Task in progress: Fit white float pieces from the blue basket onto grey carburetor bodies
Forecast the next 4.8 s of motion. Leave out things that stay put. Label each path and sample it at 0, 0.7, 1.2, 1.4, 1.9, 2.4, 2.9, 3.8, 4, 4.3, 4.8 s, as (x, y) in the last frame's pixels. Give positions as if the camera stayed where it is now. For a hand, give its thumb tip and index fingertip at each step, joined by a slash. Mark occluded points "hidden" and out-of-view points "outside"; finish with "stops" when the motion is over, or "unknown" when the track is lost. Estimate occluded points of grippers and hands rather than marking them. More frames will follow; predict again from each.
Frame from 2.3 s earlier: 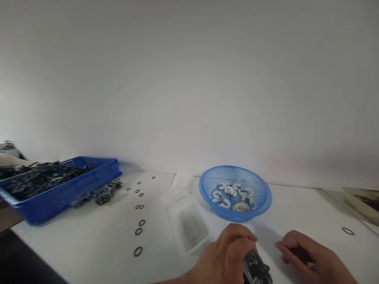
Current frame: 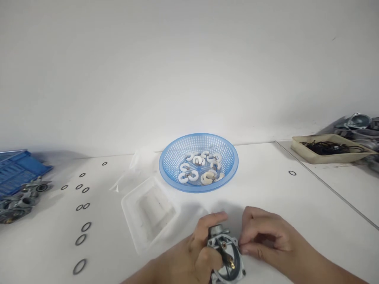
grey carburetor body: (226, 256) (226, 257) (229, 261) (230, 261) (232, 272) (231, 269) (232, 265) stops
thin metal hinge pin: hidden hidden hidden hidden (240, 253) (239, 250) (236, 242) (237, 240) (236, 238) (238, 240) (239, 241)
left hand: outside/(218, 270) outside/(224, 254) outside/(235, 228) outside/(237, 235) outside/(224, 251) outside/(243, 244) outside/(232, 244) outside/(226, 235) outside/(227, 236) stops
right hand: (238, 245)/(244, 255) (238, 247)/(245, 254) (246, 247)/(251, 260) (245, 244)/(251, 253) (243, 258)/(250, 270) (243, 253)/(251, 262) (238, 243)/(244, 253) (241, 238)/(246, 250) (238, 237)/(242, 248) (240, 238)/(245, 252) (241, 237)/(247, 252)

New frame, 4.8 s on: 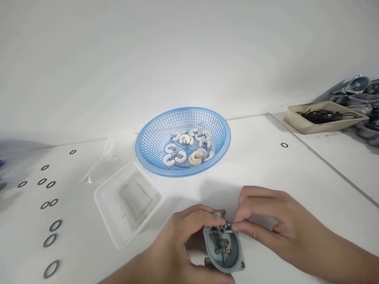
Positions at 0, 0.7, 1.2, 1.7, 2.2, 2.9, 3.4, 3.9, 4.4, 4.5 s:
grey carburetor body: (223, 246) (223, 247) (221, 246) (221, 243) (223, 244) (222, 239) stops
cream horseshoe-shaped float: (197, 158) (197, 158) (197, 158) (197, 158) (197, 158) (197, 158) (197, 158) (200, 152) (185, 147) (181, 143)
left hand: outside/(220, 220) outside/(223, 223) outside/(225, 223) outside/(224, 225) (230, 280)/(225, 237) outside/(223, 222) (207, 242)/(197, 224) (202, 160)/(201, 151) (193, 151)/(187, 144) (188, 148)/(183, 139)
right hand: (233, 221)/(239, 235) (229, 223)/(237, 234) (228, 223)/(236, 236) (234, 225)/(239, 236) (244, 235)/(242, 247) (231, 221)/(234, 232) (226, 208)/(229, 214) (223, 221)/(226, 223) (225, 217)/(223, 224) (225, 217)/(224, 224)

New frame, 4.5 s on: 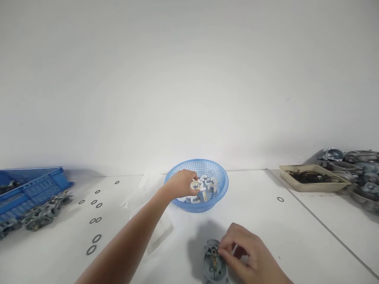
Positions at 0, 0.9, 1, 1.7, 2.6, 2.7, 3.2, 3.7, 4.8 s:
cream horseshoe-shaped float: (195, 185) (204, 247) (205, 252) (209, 260) (214, 264) (215, 266) (214, 261) (215, 267) (214, 269)
left hand: (199, 189)/(196, 182) (209, 251)/(206, 231) (208, 251)/(205, 234) (215, 255)/(210, 248) (214, 261)/(210, 252) (214, 261)/(211, 255) (217, 258)/(214, 250) (217, 267)/(215, 259) (215, 266)/(213, 256)
right hand: (221, 249)/(221, 258) (222, 251)/(222, 261) (222, 251)/(221, 260) (221, 251)/(222, 261) (221, 250)/(227, 264) (221, 249)/(228, 265) (221, 247)/(230, 267) (219, 249)/(228, 269) (221, 254)/(229, 270)

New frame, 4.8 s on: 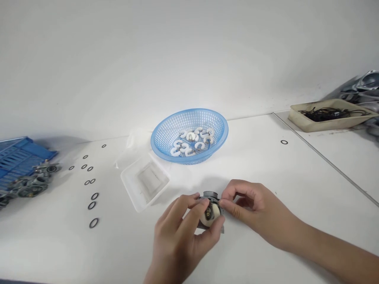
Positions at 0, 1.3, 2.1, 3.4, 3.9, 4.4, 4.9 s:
left hand: (211, 211)/(209, 204) (212, 216)/(208, 204) (213, 210)/(212, 202) (208, 225)/(205, 205) (209, 221)/(210, 209) (208, 220)/(206, 204) (207, 223)/(206, 202)
right hand: (217, 200)/(225, 211) (218, 201)/(227, 213) (217, 202)/(225, 214) (221, 213)/(229, 224) (222, 214)/(229, 224) (223, 215)/(229, 224) (222, 217)/(230, 226)

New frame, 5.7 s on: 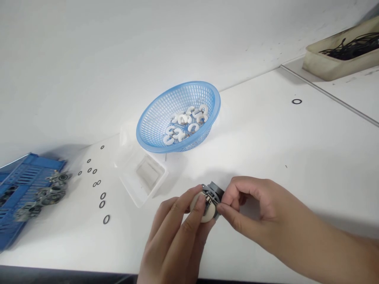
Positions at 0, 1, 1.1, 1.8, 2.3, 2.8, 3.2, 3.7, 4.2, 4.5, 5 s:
cream horseshoe-shaped float: (204, 208) (201, 200) (201, 200) (199, 207) (197, 215) (199, 214) (200, 208) (198, 213) (200, 218) (200, 217) (190, 218)
left hand: (200, 217)/(210, 199) (194, 219)/(212, 197) (196, 219)/(210, 196) (193, 219)/(205, 203) (192, 217)/(204, 205) (205, 212)/(199, 208) (206, 207)/(201, 206) (204, 219)/(196, 203) (214, 236)/(192, 200) (214, 237)/(196, 203) (197, 241)/(187, 212)

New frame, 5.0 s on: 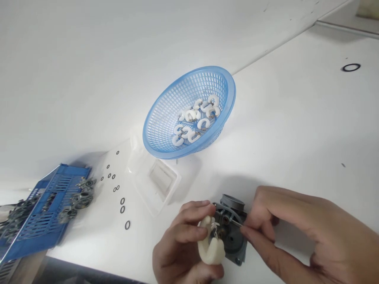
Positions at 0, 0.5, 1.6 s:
cream horseshoe-shaped float: (211, 243) (221, 236) (225, 233)
left hand: (224, 278)/(206, 234) (233, 262)/(212, 227) (235, 248)/(223, 213)

